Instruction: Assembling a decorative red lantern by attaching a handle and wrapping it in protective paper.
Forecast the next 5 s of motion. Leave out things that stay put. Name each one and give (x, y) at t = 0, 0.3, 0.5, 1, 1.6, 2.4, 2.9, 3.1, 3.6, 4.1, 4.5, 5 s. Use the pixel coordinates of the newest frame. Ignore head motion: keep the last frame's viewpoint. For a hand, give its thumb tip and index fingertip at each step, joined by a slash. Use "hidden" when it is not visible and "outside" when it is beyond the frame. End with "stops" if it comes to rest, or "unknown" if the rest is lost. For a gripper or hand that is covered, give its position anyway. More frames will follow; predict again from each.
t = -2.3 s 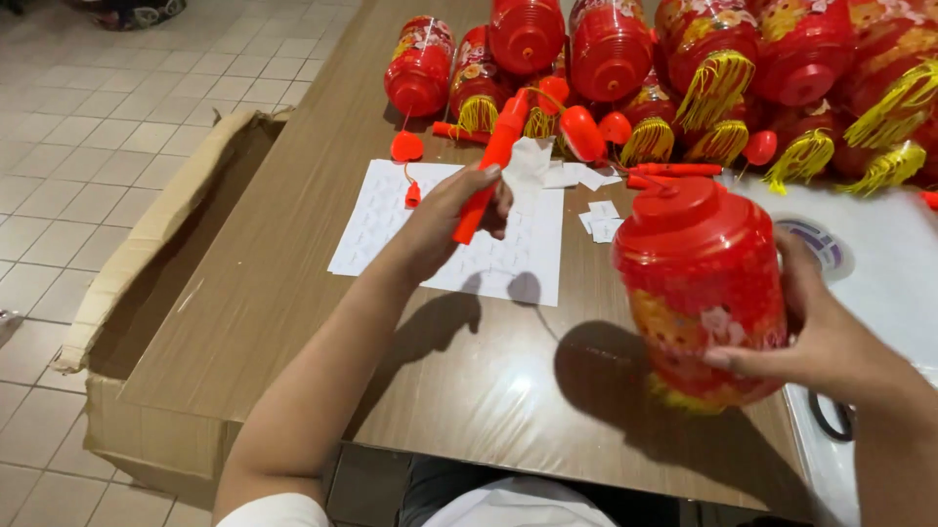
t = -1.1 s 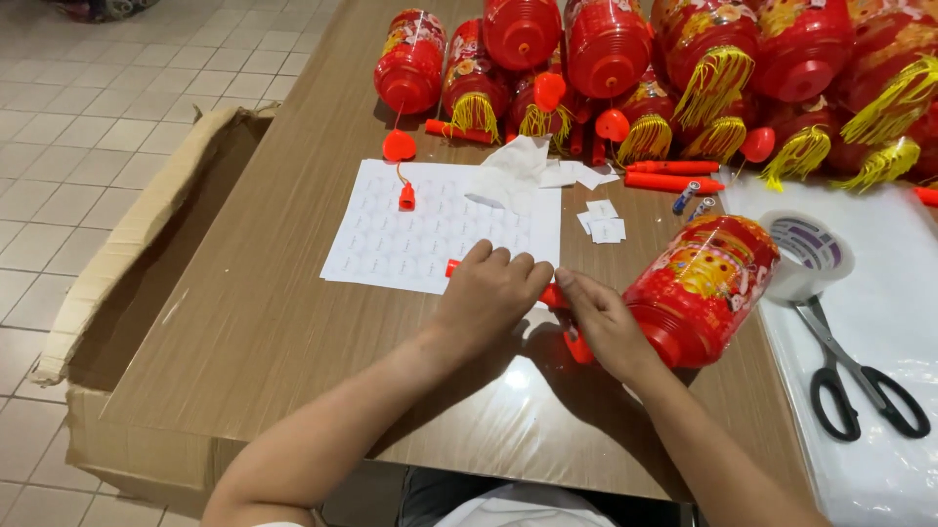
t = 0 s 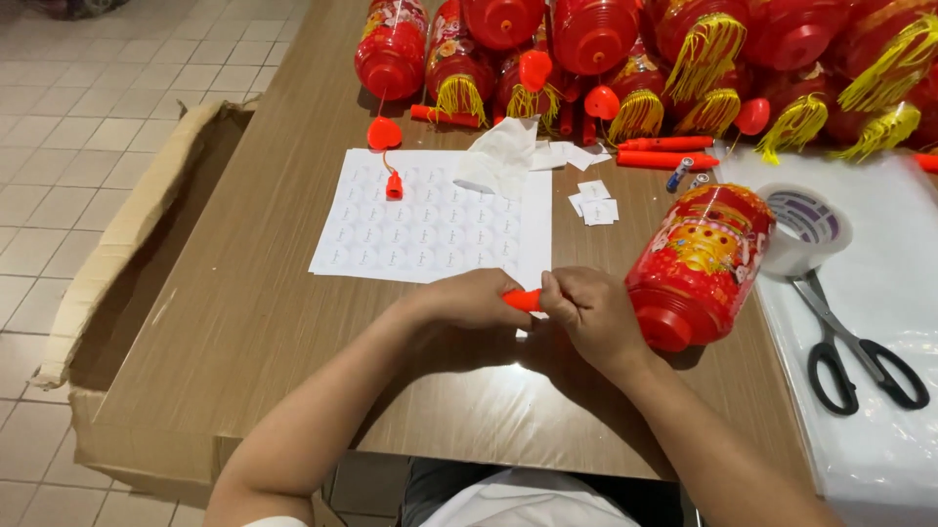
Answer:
red lantern with yellow tassel: (701, 263) (701, 263) (701, 263) (701, 263) (701, 263) (701, 263) (659, 239) (540, 189) (489, 172) (498, 164) stops
red tube handle: (507, 300) (512, 278) (502, 315) (506, 319) (507, 328) (481, 268) (478, 259) (454, 239) (507, 268) (547, 293) stops
red handle cap on a cord: (548, 300) (568, 277) (546, 307) (552, 306) (555, 304) (541, 420) (525, 421) (508, 417) (546, 393) stops
blue and white battery: (679, 174) (679, 174) (679, 174) (679, 174) (679, 174) (679, 174) (679, 174) (679, 174) (679, 174) (683, 165) (664, 133) (579, 250)
blue and white battery: (699, 183) (699, 183) (699, 183) (699, 183) (699, 183) (699, 183) (699, 183) (699, 183) (699, 183) (690, 172) (683, 163) (632, 258)
left hand: (535, 321)/(516, 317) (517, 291)/(541, 272) (541, 323)/(526, 314) (552, 321)/(541, 310) (557, 317)/(547, 324) (502, 230)/(507, 237) (489, 235)/(481, 228) (467, 231)/(449, 218) (514, 266)/(503, 240) (559, 305)/(557, 270) (564, 305)/(566, 278) (563, 309)/(562, 280)
right hand: (544, 269)/(556, 306) (571, 250)/(580, 307) (547, 274)/(561, 310) (558, 274)/(572, 309) (558, 273)/(579, 317) (671, 275)/(717, 234) (655, 296)/(732, 247) (545, 269)/(604, 183) (537, 210)/(551, 150) (656, 164)/(689, 158) (674, 117)/(682, 144) (579, 262)/(572, 247)

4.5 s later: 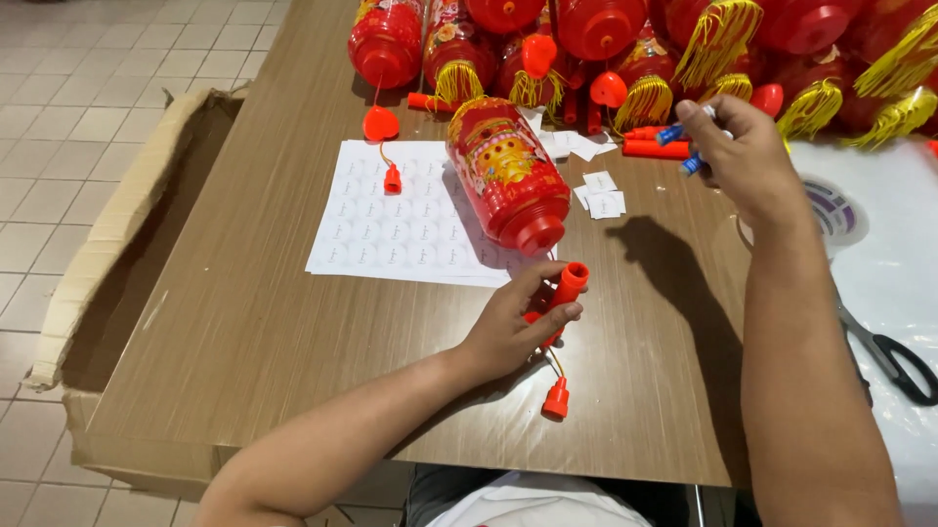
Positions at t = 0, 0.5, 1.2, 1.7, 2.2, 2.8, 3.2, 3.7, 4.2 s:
red tube handle: (563, 297) (562, 298) (563, 300) (559, 302) (535, 273) (535, 279) (559, 305) (553, 311) (555, 313)
red handle cap on a cord: (555, 400) (555, 400) (555, 400) (555, 400) (555, 400) (624, 296) (622, 309) (607, 314) (608, 311)
blue and white battery: (680, 127) (593, 254) hidden hidden hidden hidden hidden hidden hidden
blue and white battery: (699, 158) (648, 261) (616, 248) (580, 259) (536, 245) (559, 252) (594, 306) hidden hidden
left hand: (577, 310)/(577, 281) (575, 314)/(573, 283) (573, 320)/(569, 286) (571, 313)/(565, 290) (551, 288)/(541, 252) (542, 287)/(539, 247) (560, 319)/(578, 293) (557, 325)/(575, 299) (560, 327)/(578, 299)
right hand: (691, 109)/(699, 138) (594, 267)/(585, 250) (568, 250)/(561, 208) (529, 271)/(527, 225) (600, 338)/(588, 320) (634, 323)/(610, 298) (632, 330)/(619, 296) (606, 334)/(605, 309) (605, 333)/(604, 305)

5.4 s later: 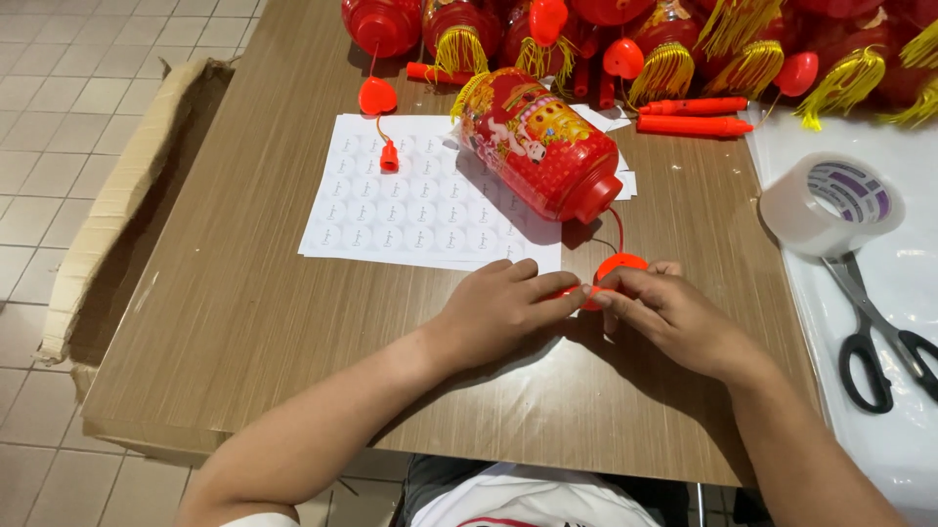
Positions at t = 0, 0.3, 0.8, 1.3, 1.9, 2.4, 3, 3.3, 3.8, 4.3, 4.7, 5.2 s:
red lantern with yellow tassel: (536, 145) (536, 145) (536, 145) (536, 145) (536, 145) (536, 145) (536, 145) (536, 145) (536, 145) (536, 145) (536, 145) (493, 172)
red tube handle: (560, 297) (557, 294) (557, 287) (561, 275) (564, 273) (570, 263) (568, 273) (567, 272) (564, 287) (561, 277) (613, 312) (641, 360)
red handle cap on a cord: (601, 297) (606, 292) (604, 288) (617, 274) (629, 274) (638, 267) (634, 270) (635, 270) (625, 278) (607, 220) (638, 239) (584, 364)
left hand: (569, 315)/(582, 292) (573, 321)/(584, 291) (565, 313)/(579, 269) (554, 296)/(562, 263) (554, 285)/(557, 263) (548, 270)/(550, 261) (547, 267)/(551, 278) (562, 293)/(554, 271) (573, 301)/(575, 278) (550, 252)/(581, 269) (564, 264)/(575, 307) (519, 239)/(522, 205)
right hand: (597, 300)/(593, 307) (591, 323)/(592, 280) (599, 304)/(589, 277) (609, 293)/(599, 264) (616, 288)/(613, 264) (623, 285)/(626, 258) (622, 287)/(623, 260) (626, 285)/(622, 264) (615, 297)/(612, 272) (595, 274)/(608, 268) (613, 283)/(599, 264) (614, 375)/(593, 384)

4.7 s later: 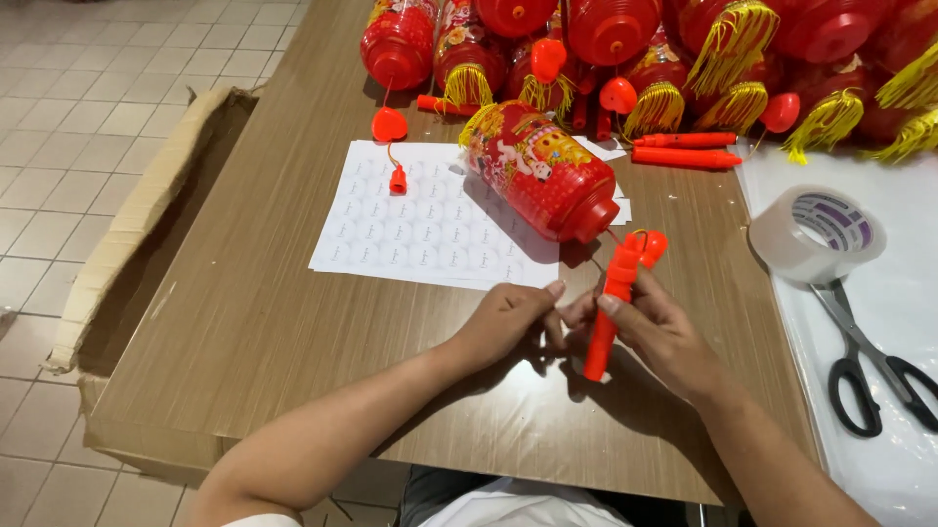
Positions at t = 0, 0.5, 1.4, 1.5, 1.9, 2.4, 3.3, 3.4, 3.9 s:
red lantern with yellow tassel: (539, 171) (495, 196) (464, 189) (466, 191) (490, 225) (525, 218) (545, 250) (551, 244) (541, 235)
red tube handle: (605, 328) (632, 376) (624, 307) (625, 307) (667, 275) (695, 263) (671, 272) (672, 269) (685, 261)
red handle cap on a cord: (627, 259) (578, 377) (588, 254) (592, 254) (653, 212) (701, 196) (676, 203) (678, 197) hidden
left hand: (560, 282)/(570, 324) (518, 259)/(521, 227) (501, 232)/(503, 191) (498, 231)/(502, 189) (497, 275)/(505, 191) (519, 283)/(486, 169) (521, 304)/(508, 190) (528, 332)/(503, 189) (535, 276)/(497, 214)
right hand: (605, 301)/(593, 282) (606, 389)/(587, 399) (613, 285)/(588, 268) (614, 282)/(589, 266) (660, 247)/(636, 243) (697, 230)/(677, 227) (679, 238)/(659, 230) (681, 240)/(659, 228) (655, 261)/(671, 236)

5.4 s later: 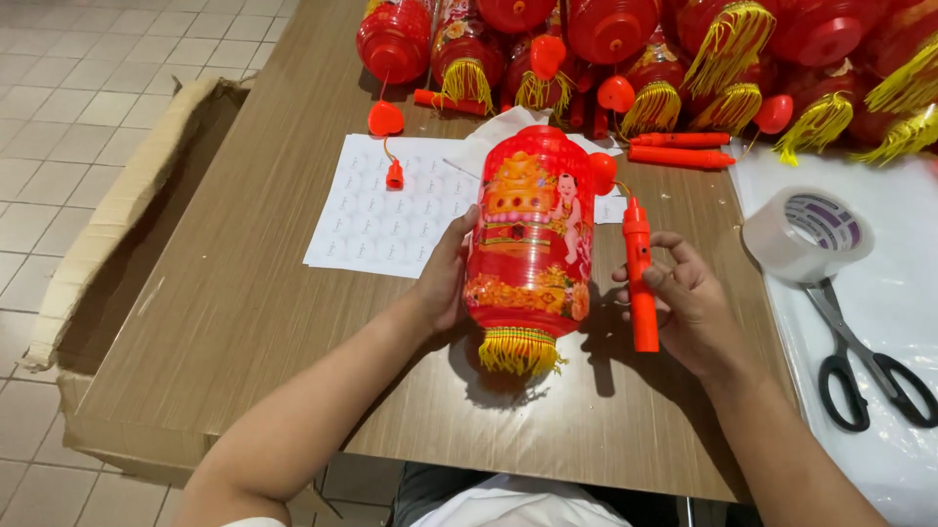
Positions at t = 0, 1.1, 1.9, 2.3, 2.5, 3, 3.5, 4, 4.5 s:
red tube handle: (642, 291) (629, 293) (648, 291) (663, 300) (661, 295) (635, 307) (651, 289) (652, 282) (626, 294)
red handle cap on a cord: (635, 220) (646, 226) (629, 217) (627, 231) (632, 227) (618, 238) (630, 243) (626, 251) (638, 222)
left hand: (478, 207)/(520, 206) (480, 225)/(531, 235) (475, 200)/(536, 215) (477, 202)/(538, 226) (476, 200)/(542, 232) (466, 194)/(533, 225) (469, 188)/(543, 213) (481, 180)/(565, 212) (469, 206)/(522, 222)
right hand: (645, 270)/(649, 241) (624, 286)/(646, 244) (652, 263)/(646, 253) (661, 255)/(639, 251) (659, 251)/(640, 248) (656, 263)/(616, 266) (638, 299)/(632, 251) (637, 296)/(630, 252) (643, 287)/(629, 259)

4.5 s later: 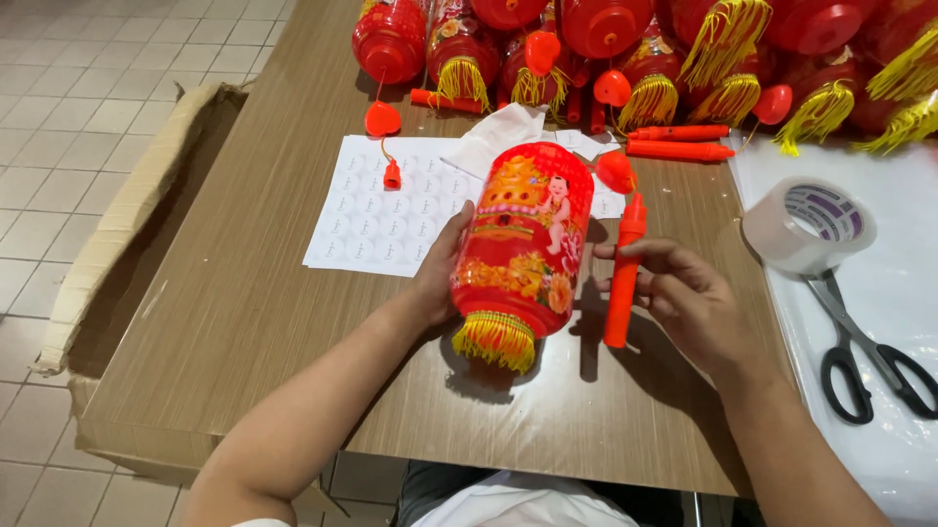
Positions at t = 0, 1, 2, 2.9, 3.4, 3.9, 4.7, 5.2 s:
red lantern with yellow tassel: (523, 244) (531, 215) (486, 189) (458, 187) stops
red tube handle: (623, 290) (674, 269) (667, 274) (628, 292) (587, 324) (584, 306) (590, 293) (596, 291)
red handle cap on a cord: (633, 218) (668, 203) (655, 211) (590, 259) (541, 304) (535, 285) stops
left hand: (464, 205)/(518, 220) (508, 256)/(502, 210) (470, 232)/(502, 186) (532, 294)/(557, 240) (548, 317)/(556, 297) (533, 312)/(542, 276) (538, 299)/(544, 268) (541, 301)/(539, 267)
right hand: (640, 283)/(625, 255) (672, 248)/(668, 225) (653, 253)/(648, 249) (615, 283)/(596, 275) (585, 339)/(553, 306) (586, 323)/(577, 300) (600, 302)/(604, 318) (608, 296)/(615, 313)

